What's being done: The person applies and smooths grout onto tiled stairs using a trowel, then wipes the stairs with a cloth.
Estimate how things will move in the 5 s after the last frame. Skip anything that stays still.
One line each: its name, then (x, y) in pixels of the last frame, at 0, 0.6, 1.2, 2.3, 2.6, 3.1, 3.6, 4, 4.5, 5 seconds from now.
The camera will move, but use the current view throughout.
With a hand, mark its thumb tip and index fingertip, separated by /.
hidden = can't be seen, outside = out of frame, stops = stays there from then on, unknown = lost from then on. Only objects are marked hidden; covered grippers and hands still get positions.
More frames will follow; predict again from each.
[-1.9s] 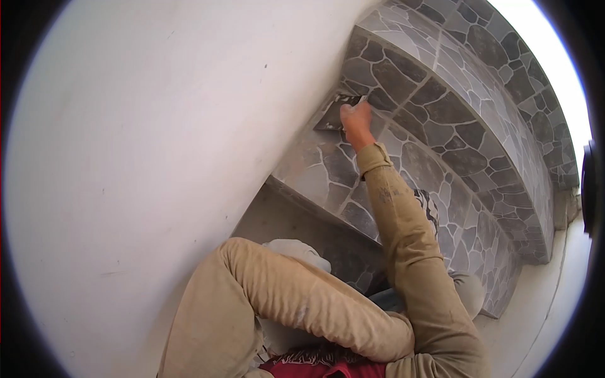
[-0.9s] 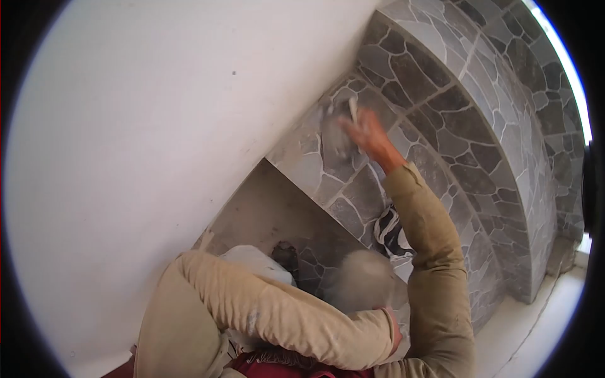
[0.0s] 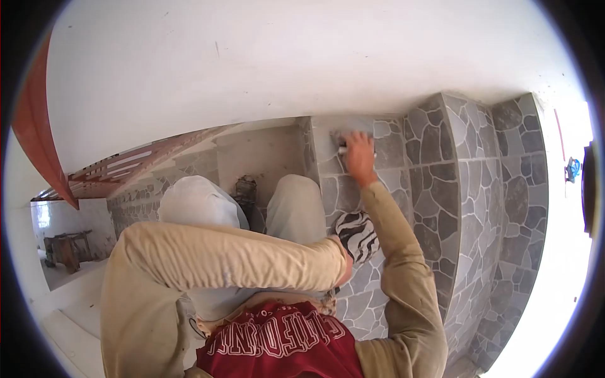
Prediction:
flat metal trowel with white grip: (350, 144) (343, 156) (331, 130) (331, 129) (329, 129) (337, 129) (330, 132) (329, 126) (318, 138) (323, 130)
left hand: (322, 276)/(326, 271) (323, 310)/(331, 299) (346, 313)/(341, 298) (349, 294)/(343, 282) (344, 291)/(342, 280) (341, 294)/(340, 282) (335, 294)/(336, 284) (339, 293)/(335, 282) stops
right hand: (348, 151)/(343, 137) (347, 160)/(340, 144) (333, 143)/(328, 129) (331, 135)/(329, 128) (327, 134)/(325, 129) (334, 132)/(334, 128) (334, 134)/(332, 130) (330, 133)/(324, 126) (322, 140)/(313, 127) (323, 134)/(318, 126)

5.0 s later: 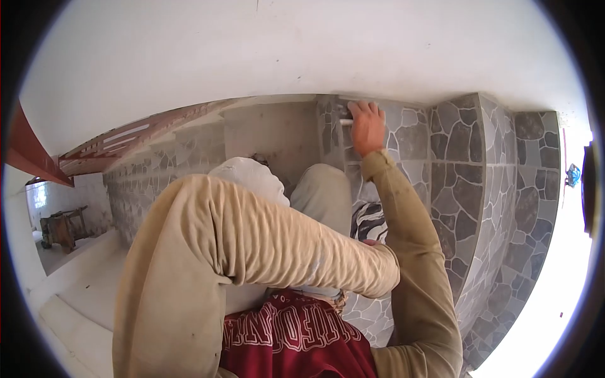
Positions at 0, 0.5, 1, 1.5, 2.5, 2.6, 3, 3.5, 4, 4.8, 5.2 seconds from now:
flat metal trowel with white grip: (354, 112) (353, 112) (358, 115) (360, 123) (376, 118) (371, 127) (375, 115) (367, 114) (361, 113) (353, 116) (383, 137)
left hand: (354, 284)/(351, 272) (363, 287)/(358, 275) (359, 289)/(355, 279) (348, 285)/(346, 274) (353, 291)/(352, 278) (343, 290)/(334, 275) (364, 290)/(365, 275) (345, 271)/(338, 256) (361, 284)/(362, 272) (367, 278)/(366, 266) (354, 270)/(356, 258)
right hand: (354, 118)/(349, 107) (350, 115)/(346, 105) (353, 114)/(350, 110) (360, 119)/(356, 115) (380, 122)/(376, 109) (376, 126)/(372, 112) (375, 119)/(374, 109) (369, 118)/(368, 112) (360, 118)/(359, 114) (356, 113)/(356, 109) (391, 139)/(391, 132)

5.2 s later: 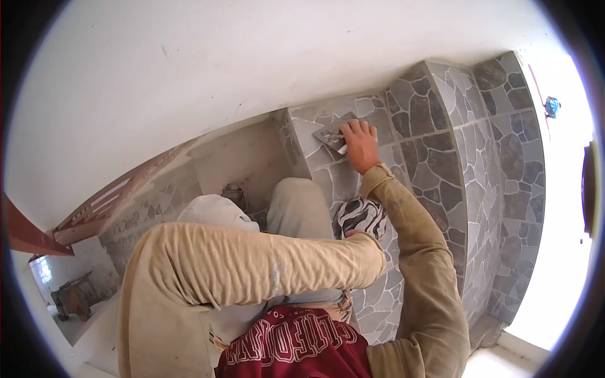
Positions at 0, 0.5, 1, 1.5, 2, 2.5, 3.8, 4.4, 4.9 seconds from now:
flat metal trowel with white grip: (338, 135) (366, 118) (360, 113) (361, 120) (363, 123) (365, 105) (363, 112) (346, 115) (346, 121)
left hand: (349, 269)/(349, 257) (340, 287)/(344, 282) (335, 285)/(338, 278) (346, 284)/(349, 279) (339, 280)/(343, 272) (348, 284)/(349, 274) unknown
right hand: (347, 135)/(345, 128) (377, 111)/(376, 115) (370, 105)/(373, 111) (364, 114)/(365, 121) (370, 115)/(368, 120) (370, 103)/(372, 107) (372, 102)/(373, 108) (354, 109)/(356, 111) (354, 115)/(353, 116)

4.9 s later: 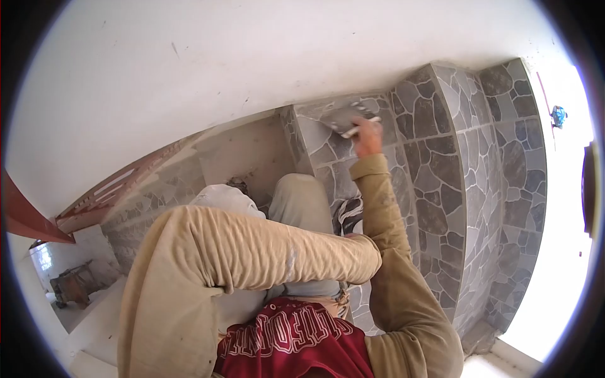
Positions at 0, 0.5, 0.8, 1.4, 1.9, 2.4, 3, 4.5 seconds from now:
flat metal trowel with white grip: (351, 120) (365, 115) (367, 114) (303, 133) (304, 137) (383, 106) (390, 100) (381, 117)
left hand: (336, 266)/(336, 263) (347, 274)/(345, 263) (346, 277)/(345, 267) (345, 291)/(343, 279) (342, 286)/(336, 275) (342, 287)/(346, 274) (345, 281)/(345, 270) (351, 274)/(343, 266)
right hand: (359, 115)/(357, 115) (374, 111)/(377, 115) (370, 108)/(377, 112) (318, 126)/(330, 126) (315, 132)/(320, 135) (384, 108)/(386, 105) (386, 107)/(388, 104) (383, 111)/(384, 116)

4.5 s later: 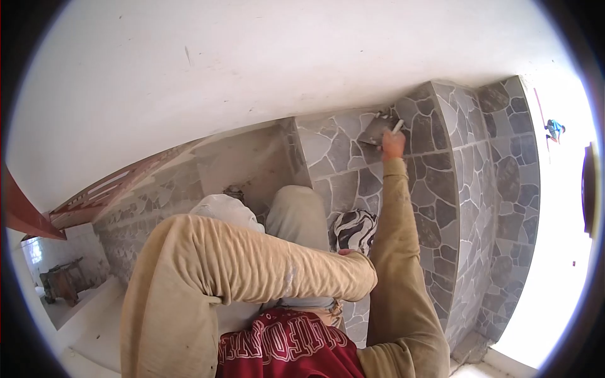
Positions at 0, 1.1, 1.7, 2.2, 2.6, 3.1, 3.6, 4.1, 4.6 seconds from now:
flat metal trowel with white grip: (380, 132) (371, 124) (378, 127) (360, 130) (373, 128) (341, 139) (302, 150) (322, 146) (388, 124)
right hand: (382, 126)/(383, 131) (372, 120)/(369, 125) (380, 123)/(380, 129) (362, 128)/(364, 136) (372, 123)/(372, 129) (344, 136)/(346, 144) (315, 148)/(317, 155) (331, 145)/(332, 150) (388, 129)/(390, 126)

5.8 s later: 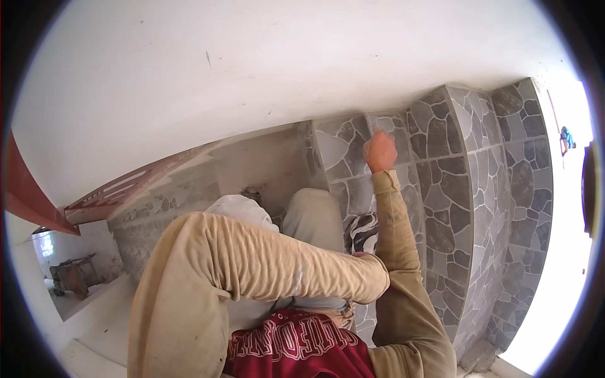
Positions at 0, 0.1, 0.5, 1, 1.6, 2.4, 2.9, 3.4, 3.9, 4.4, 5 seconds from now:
flat metal trowel with white grip: (371, 134) (324, 143) (324, 143) (396, 134) (386, 136) (380, 130) (382, 127) (384, 129) (363, 133) (347, 128) (333, 136)
right hand: (366, 143)/(368, 135) (339, 145)/(340, 137) (340, 147)/(338, 137) (398, 132)/(397, 136) (387, 135)/(389, 137) (381, 126)/(378, 130) (386, 121)/(381, 126) (390, 121)/(387, 127) (366, 132)/(363, 137) (349, 130)/(346, 139) (335, 130)/(329, 139)

